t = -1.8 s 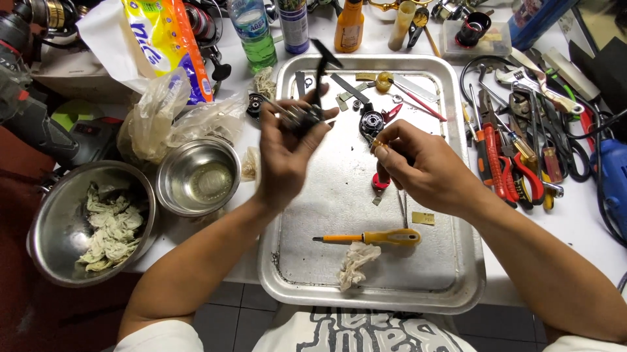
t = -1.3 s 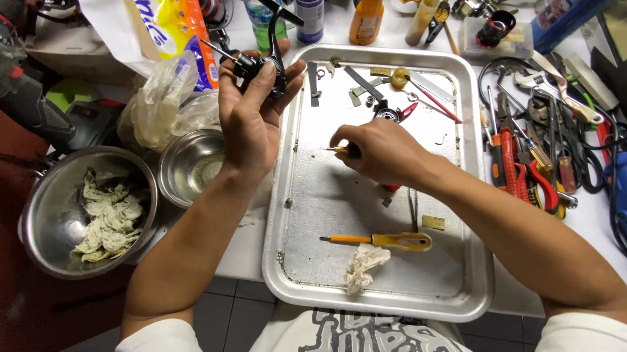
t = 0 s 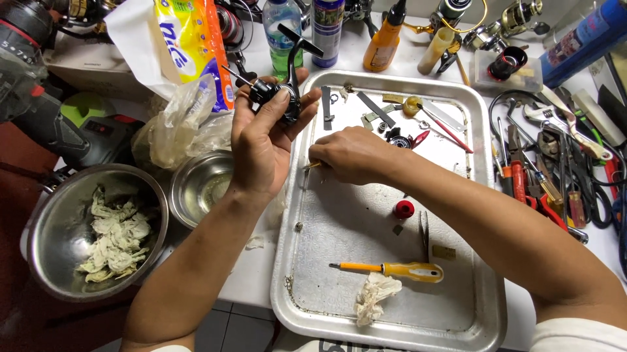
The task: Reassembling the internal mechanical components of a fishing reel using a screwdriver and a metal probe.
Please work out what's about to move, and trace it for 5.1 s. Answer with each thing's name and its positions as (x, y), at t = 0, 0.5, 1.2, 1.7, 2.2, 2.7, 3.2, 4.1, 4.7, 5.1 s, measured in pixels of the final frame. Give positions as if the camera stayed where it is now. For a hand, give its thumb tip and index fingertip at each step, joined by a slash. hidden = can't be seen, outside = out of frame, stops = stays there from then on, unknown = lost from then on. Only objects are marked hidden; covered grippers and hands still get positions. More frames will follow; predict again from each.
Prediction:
black fishing reel body: (276, 96) (288, 97) (360, 145) (401, 190) (393, 185) (394, 185) (403, 189) stops
short black and orange screwdriver: (317, 164) (336, 155) (422, 185) (456, 211) (438, 206) (452, 208) (460, 216) (458, 238) (460, 241) (461, 247)
left hand: (286, 96)/(270, 86) (280, 90)/(281, 79) (362, 145)/(363, 122) (408, 201)/(413, 169) (400, 201)/(400, 157) (400, 204)/(399, 156) (405, 206)/(406, 157) (403, 203)/(412, 169) (404, 203)/(414, 174) (406, 205)/(415, 176)
right hand: (319, 165)/(326, 162) (334, 167)/(340, 160) (395, 196)/(394, 187) (421, 222)/(420, 216) (407, 225)/(413, 223) (420, 225)/(411, 218) (421, 212)/(421, 205) (431, 213)/(422, 211) (431, 218)/(421, 215) (433, 222)/(422, 219)

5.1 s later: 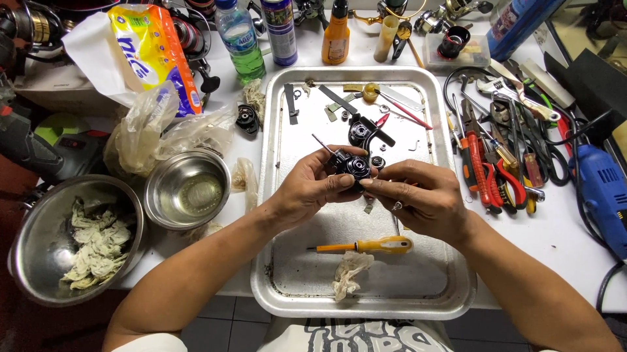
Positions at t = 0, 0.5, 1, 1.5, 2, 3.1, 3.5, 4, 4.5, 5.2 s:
black fishing reel body: (354, 165) (354, 167) (351, 163) (346, 159) (334, 153) (334, 158) (336, 161) (343, 164) (348, 169) (346, 170)
short black and orange screwdriver: (398, 204) (399, 209) (402, 196) (403, 191) (405, 174) (388, 189) (384, 190) (389, 187) stops
left hand: (353, 176)/(363, 150) (352, 178)/(363, 152) (348, 174)/(360, 148) (347, 171)/(355, 138) (348, 173)/(336, 130) (348, 176)/(337, 138) (347, 177)/(342, 142) (351, 178)/(354, 148) (358, 183)/(361, 157) (357, 183)/(360, 157)
right hand: (373, 185)/(360, 183) (373, 187)/(361, 188) (374, 189)/(364, 180) (374, 182)/(365, 167) (394, 173)/(386, 156) (379, 188)/(369, 178) (371, 197)/(373, 176) (374, 189)/(376, 168) (382, 186)/(382, 175) (379, 189)/(380, 184)

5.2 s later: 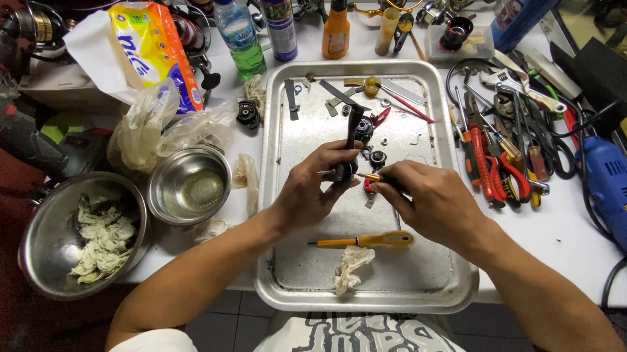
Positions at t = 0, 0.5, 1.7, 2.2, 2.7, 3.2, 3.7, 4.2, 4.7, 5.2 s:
black fishing reel body: (344, 166) (315, 137) (305, 151) (314, 155) (314, 157) (314, 156) (313, 153) (313, 151) stops
short black and orange screwdriver: (387, 181) (366, 200) (350, 231) stops
yellow screwdriver with orange shaft: (366, 241) (366, 241) (370, 239) (378, 186) (376, 186) (376, 186) (377, 187) (378, 189) (379, 190) (374, 196)
left hand: (356, 179)/(358, 153) (336, 153)/(324, 120) (296, 129)/(318, 152) (310, 135)/(328, 160) (309, 135)/(329, 161) (316, 138)/(327, 162) (317, 136)/(326, 158) (318, 140)/(329, 158) (292, 140)/(330, 156) (296, 141)/(332, 155)
right hand: (379, 185)/(379, 180) (361, 205)/(357, 188) (385, 248)/(385, 234) (393, 197)/(385, 181) (394, 195)/(386, 182) (395, 190)/(383, 181) (391, 196)/(389, 175) (383, 192)/(383, 176) (377, 197)/(378, 179) (372, 201)/(369, 188)

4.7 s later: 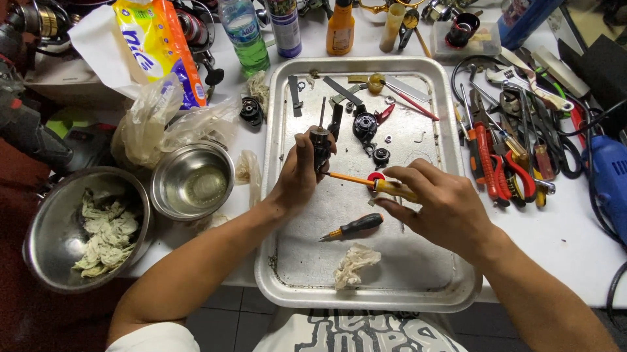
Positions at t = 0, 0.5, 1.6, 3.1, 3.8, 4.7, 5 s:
yellow screwdriver with orange shaft: (384, 187) (379, 193) (381, 202) (374, 249) (372, 253) stops
long thin screwdriver with clear handle: (509, 141) (509, 141) (509, 141) (509, 141) (509, 141) (527, 115) (441, 160)
left hand: (296, 135)/(335, 152) (301, 136)/(337, 151) (314, 147)/(341, 158) (344, 154)/(341, 140) (326, 137)/(343, 151) (292, 131)/(333, 157) (296, 133)/(331, 153)
right hand: (381, 194)/(383, 176) (377, 198)/(373, 185) (371, 203)/(368, 194) (363, 225)/(359, 215) (380, 218)/(381, 202) (531, 113)/(547, 112) (444, 166)/(450, 150)

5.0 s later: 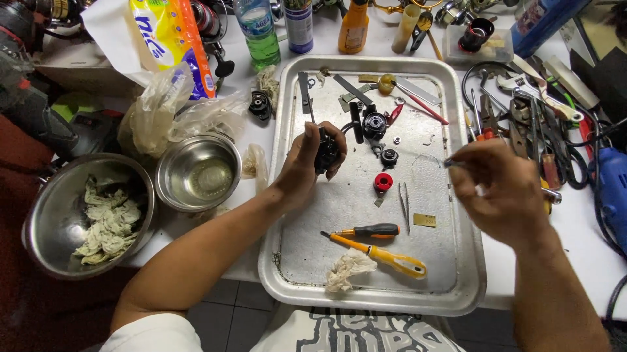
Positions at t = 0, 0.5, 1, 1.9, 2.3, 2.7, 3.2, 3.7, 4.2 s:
black fishing reel body: (326, 152) (331, 154) (332, 156) (333, 153) (333, 149) (333, 149) (335, 150) stops
long thin screwdriver with clear handle: (458, 163) (408, 186) (408, 186) (407, 193) (403, 194) (397, 197) (397, 200) (389, 204) (387, 195)
left hand: (311, 128)/(343, 151) (323, 134)/(349, 155) (324, 135)/(349, 159) (334, 145)/(347, 163) (326, 137)/(343, 158) (323, 129)/(342, 156) (324, 129)/(342, 156) (334, 139)/(348, 161) (326, 135)/(348, 158)
right hand: (456, 169)/(463, 154) (413, 197)/(413, 181) (414, 196)/(414, 184) (409, 202)/(409, 191) (398, 209)/(401, 189) (395, 202)/(395, 196) (388, 208)/(384, 197) (387, 196)/(379, 216) (389, 200)/(382, 197)

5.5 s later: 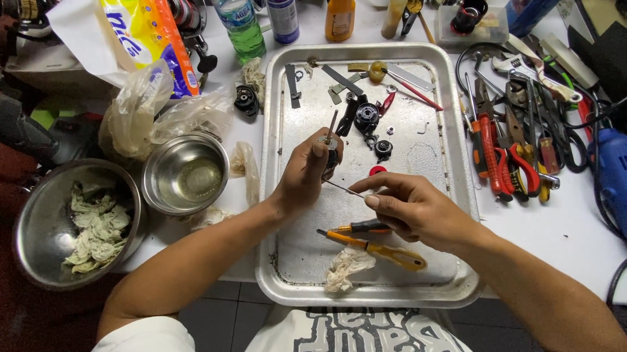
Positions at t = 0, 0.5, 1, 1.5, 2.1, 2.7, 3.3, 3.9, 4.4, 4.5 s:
black fishing reel body: (329, 152) (322, 152) (310, 143) (303, 138) (302, 148) stops
long thin screwdriver with clear handle: (372, 198) (363, 195) (369, 187) (388, 170) (363, 180) (363, 185) (362, 186) (360, 190) (341, 182) (343, 185)
left hand: (322, 138)/(342, 158) (285, 134)/(335, 157) (269, 127)/(327, 147) (312, 142)/(320, 126) (319, 124)/(322, 145) (325, 130)/(323, 146) (327, 134)/(325, 147) (329, 138)/(321, 147) stops
right hand: (371, 198)/(353, 191) (379, 210)/(351, 191) (357, 194)/(349, 179) (381, 175)/(365, 161) (379, 183)/(351, 176) (376, 189)/(347, 180) (376, 193)/(348, 183) (360, 194)/(342, 186) (369, 193)/(346, 181) (365, 196)/(345, 184)

